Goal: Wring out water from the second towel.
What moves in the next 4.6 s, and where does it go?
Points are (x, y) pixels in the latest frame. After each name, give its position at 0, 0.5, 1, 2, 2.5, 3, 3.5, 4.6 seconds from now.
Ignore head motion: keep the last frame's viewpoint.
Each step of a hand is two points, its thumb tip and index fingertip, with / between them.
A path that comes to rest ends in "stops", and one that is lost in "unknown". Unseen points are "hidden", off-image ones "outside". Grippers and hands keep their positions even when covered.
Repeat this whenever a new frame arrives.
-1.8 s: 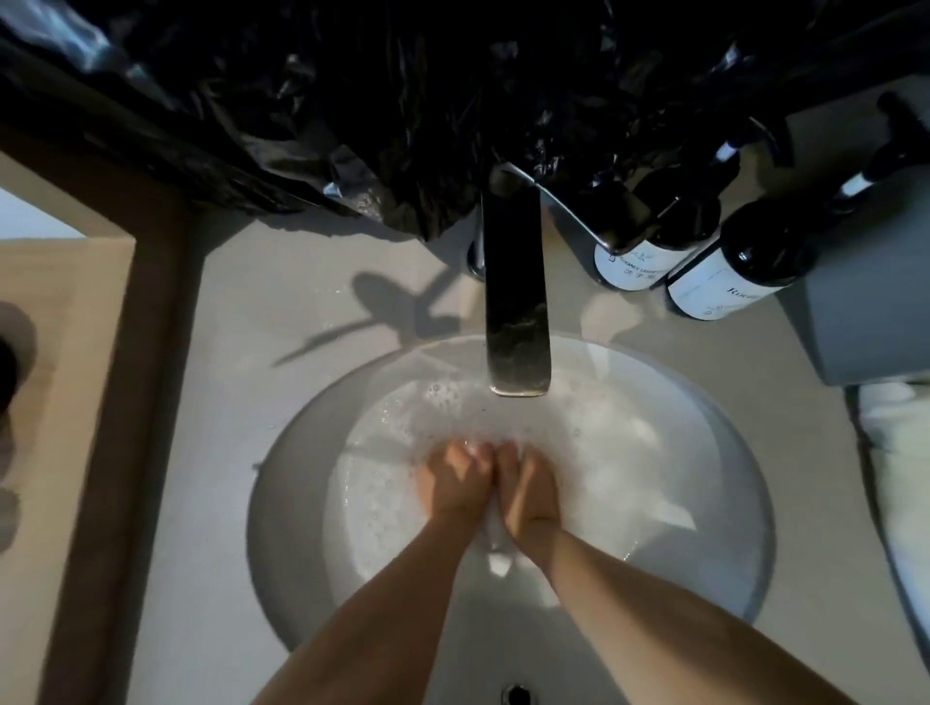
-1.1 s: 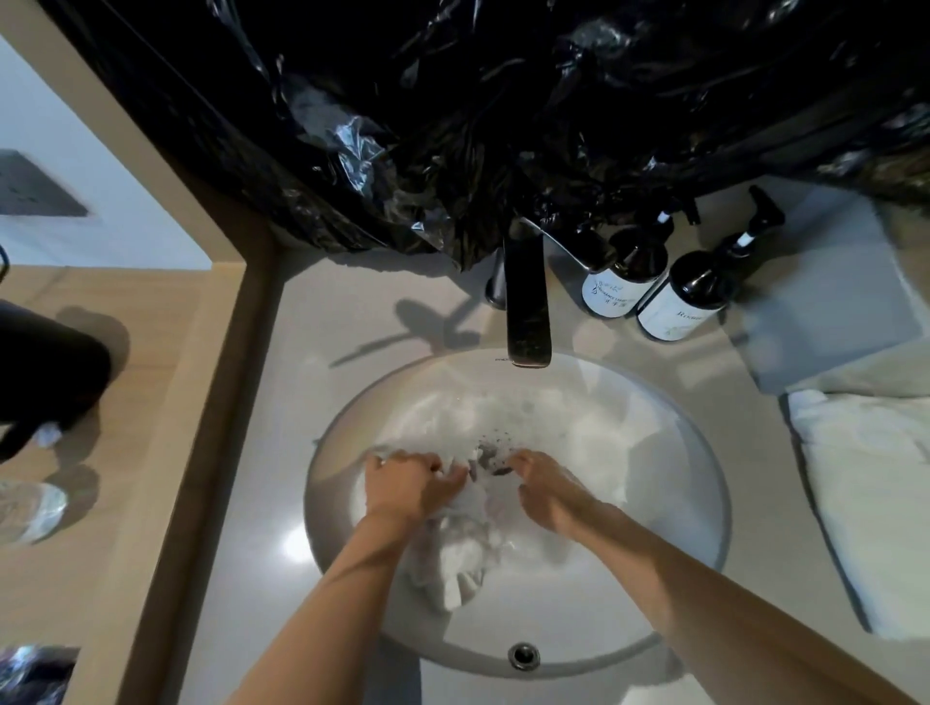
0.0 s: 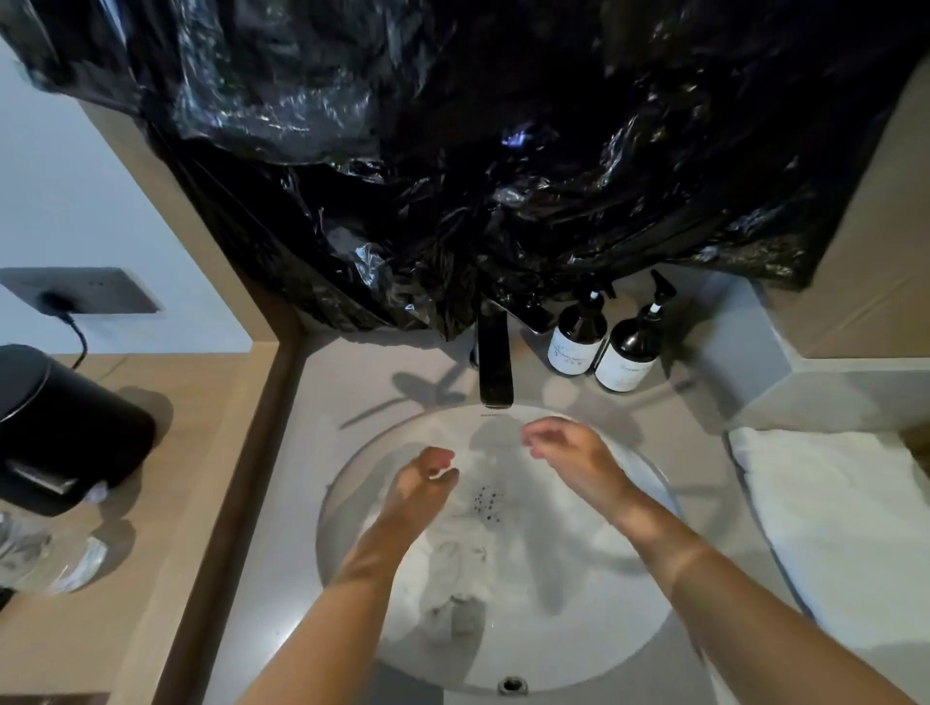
wet white towel: (453, 581) (453, 581) (453, 581) (447, 543) (470, 493) (487, 463) (536, 470) (539, 512)
dark metal faucet lever: (525, 311) (527, 311) (522, 288) stops
left hand: (454, 476)/(457, 461) (457, 458)/(458, 436) (457, 453)/(466, 436) (458, 514)/(433, 510) (454, 442)/(465, 449) (455, 402)/(460, 425) (479, 494)/(436, 480) (413, 476)/(420, 472)
right hand: (531, 435)/(520, 439) (541, 322)/(534, 347) (531, 325)/(522, 335) (474, 436)/(469, 449) (498, 469)/(485, 465) (504, 453)/(517, 484) (547, 427)/(529, 431) (626, 461)/(642, 483)

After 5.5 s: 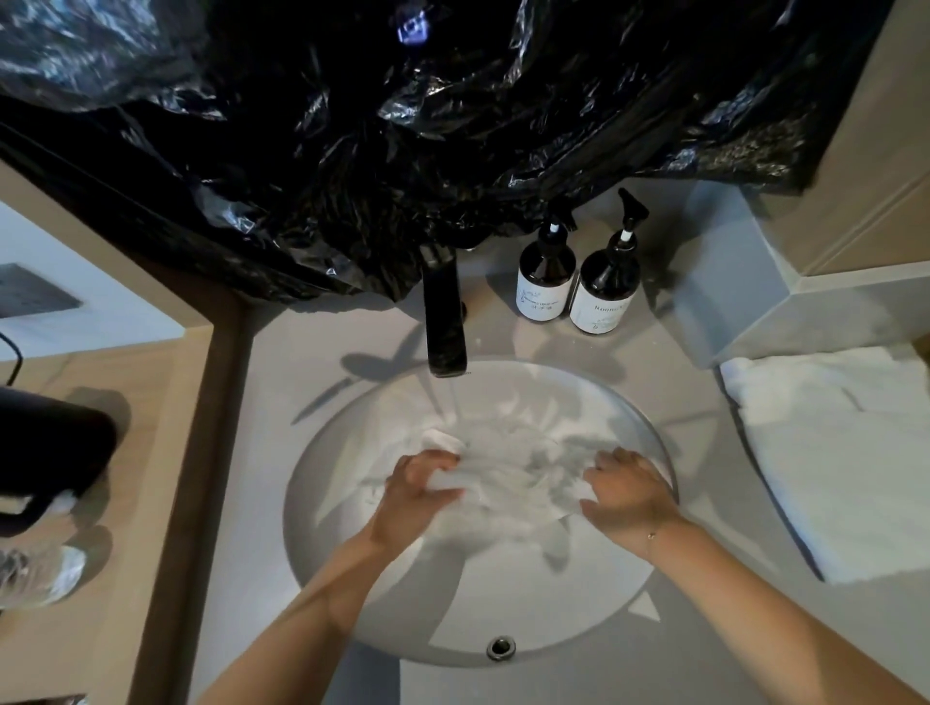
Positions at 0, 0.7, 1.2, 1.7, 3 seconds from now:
wet white towel: (509, 483) (436, 470) (395, 425) (405, 446) (511, 431)
left hand: (464, 490)/(453, 467) (425, 409)/(454, 415) (324, 371)/(360, 373) (323, 439)/(361, 424) (456, 382)/(476, 401)
right hand: (579, 487)/(580, 467) (475, 522)/(530, 414) (439, 487)/(448, 482) (483, 423)/(458, 413) (578, 447)/(549, 426)

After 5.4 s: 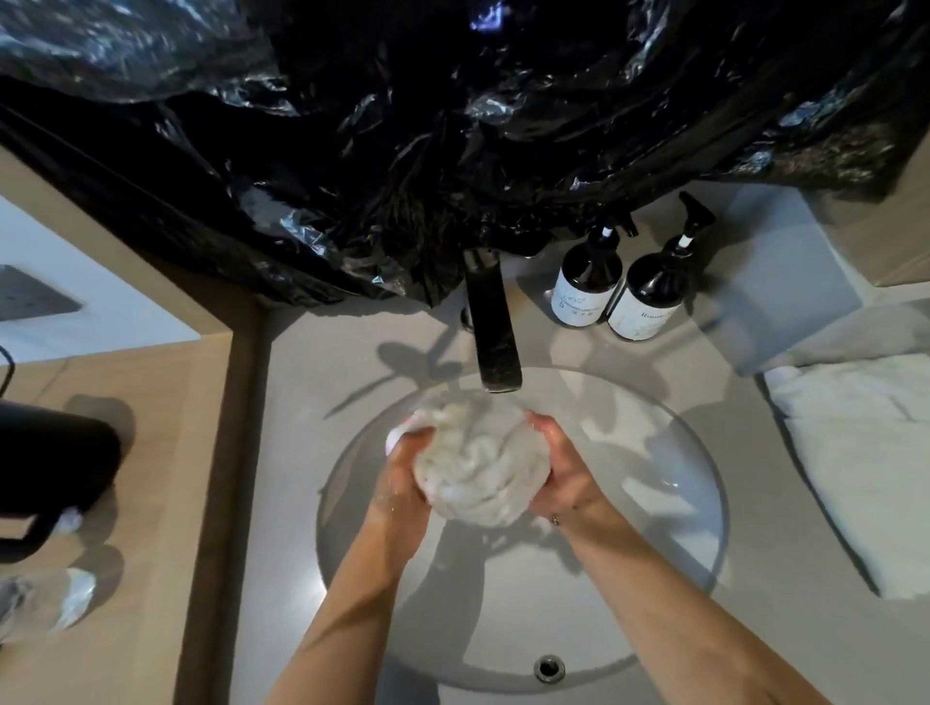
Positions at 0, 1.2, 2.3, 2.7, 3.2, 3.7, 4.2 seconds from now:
wet white towel: (480, 458) (541, 527) (562, 526) (579, 523) (537, 494) (503, 507) (517, 508)
left hand: (434, 422)/(456, 427) (526, 438)/(526, 458) (559, 552)/(530, 454) (496, 486)/(475, 518) (539, 484)/(518, 432) (544, 503)/(507, 455) (553, 483)/(548, 429)
right hand: (508, 412)/(479, 428) (580, 490)/(551, 495) (591, 516)/(627, 482) (593, 510)/(620, 430) (575, 462)/(558, 369) (562, 510)/(566, 447) (483, 521)/(530, 409)

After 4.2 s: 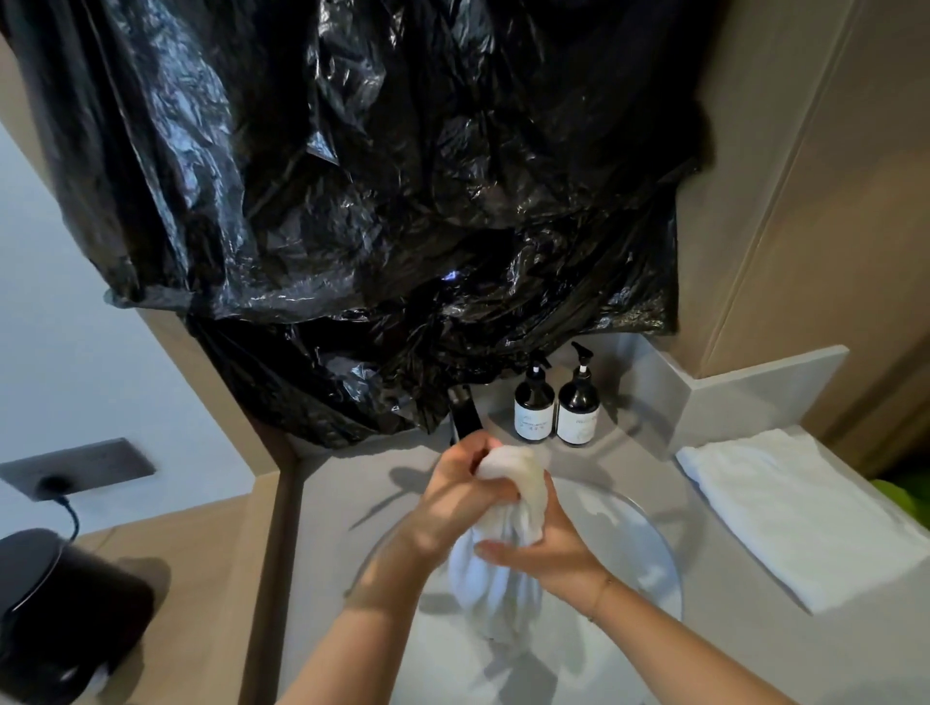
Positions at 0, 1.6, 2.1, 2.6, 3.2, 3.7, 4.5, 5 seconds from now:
wet white towel: (498, 531) (449, 546) (494, 534) (536, 523) (504, 572) (486, 554) (491, 550) (476, 535)
left hand: (513, 493)/(508, 469) (451, 571)/(417, 560) unknown
right hand: (478, 547)/(500, 473) (498, 477)/(461, 501) unknown

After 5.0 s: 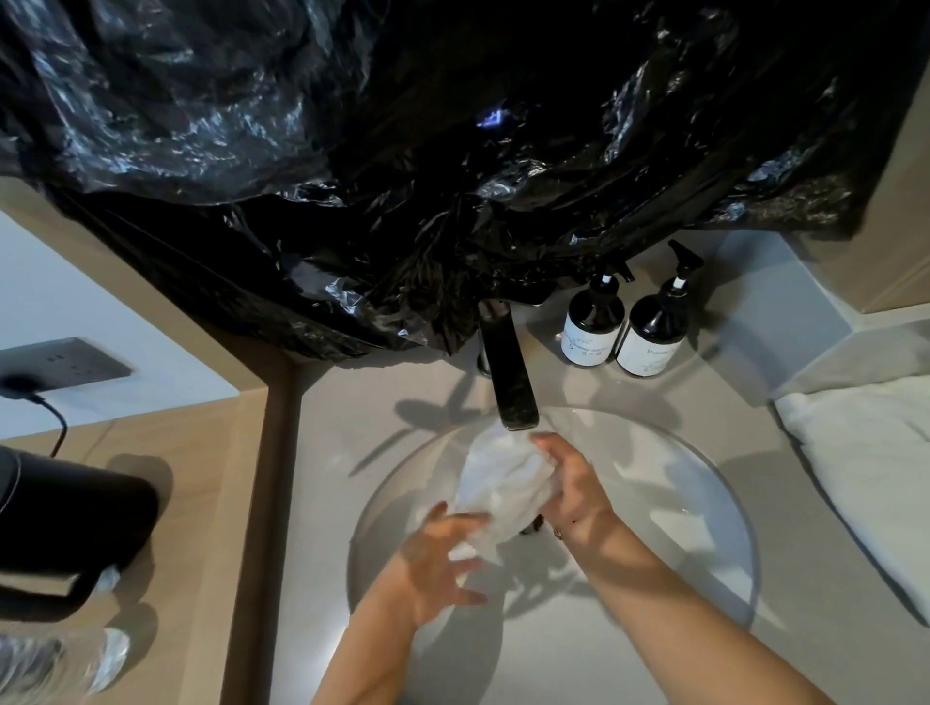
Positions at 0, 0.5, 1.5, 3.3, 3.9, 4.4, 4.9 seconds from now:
wet white towel: (504, 483) (537, 478) (502, 486) (499, 481) (583, 491) (541, 488) (478, 493)
left hand: (492, 521)/(492, 511) (506, 472)/(527, 470) (507, 487)/(480, 457) (480, 461)/(467, 473) (557, 417)/(578, 473) (507, 428)/(531, 439) (473, 473)/(482, 467)
right hand: (527, 437)/(515, 440) (548, 457)/(541, 439) (530, 434)/(507, 447) (528, 455)/(515, 472) (623, 461)/(584, 460) (585, 449)/(534, 463) (507, 451)/(475, 470)

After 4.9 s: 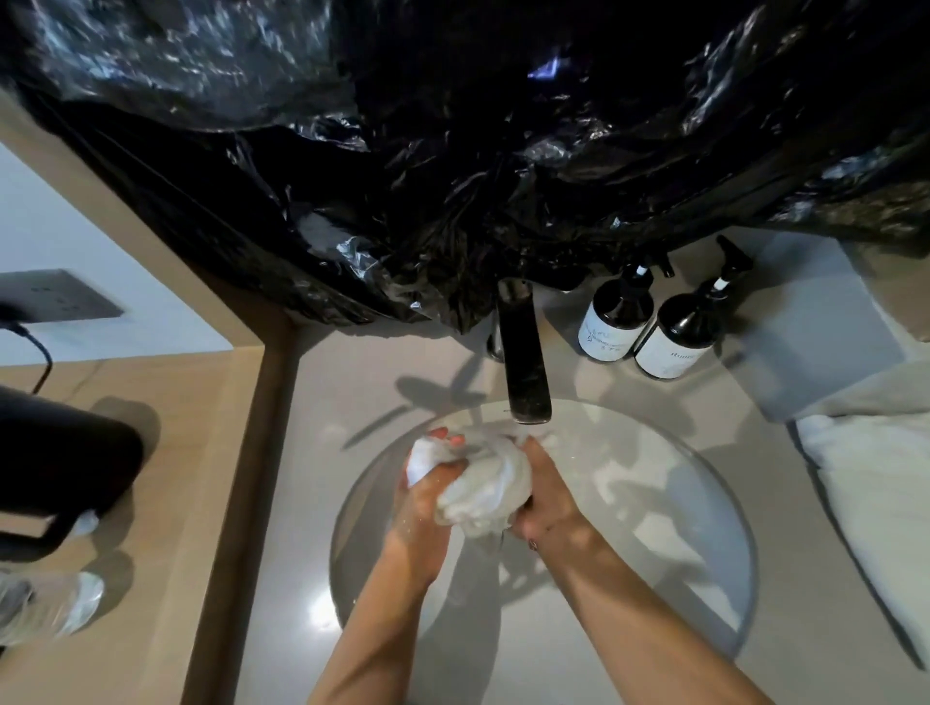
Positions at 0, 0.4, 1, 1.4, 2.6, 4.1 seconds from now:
wet white towel: (474, 480) (489, 474) (548, 487) (523, 479) (519, 482) (503, 480)
left hand: (472, 460)/(482, 455) (463, 468)/(481, 471) (506, 439)/(518, 453) (493, 422)/(497, 432) (510, 446)/(496, 444) (484, 424)/(488, 432)
right hand: (508, 439)/(472, 454) (527, 433)/(502, 437) (584, 459)/(573, 427) (558, 453)/(536, 447) (569, 434)/(515, 443) (536, 422)/(505, 441)

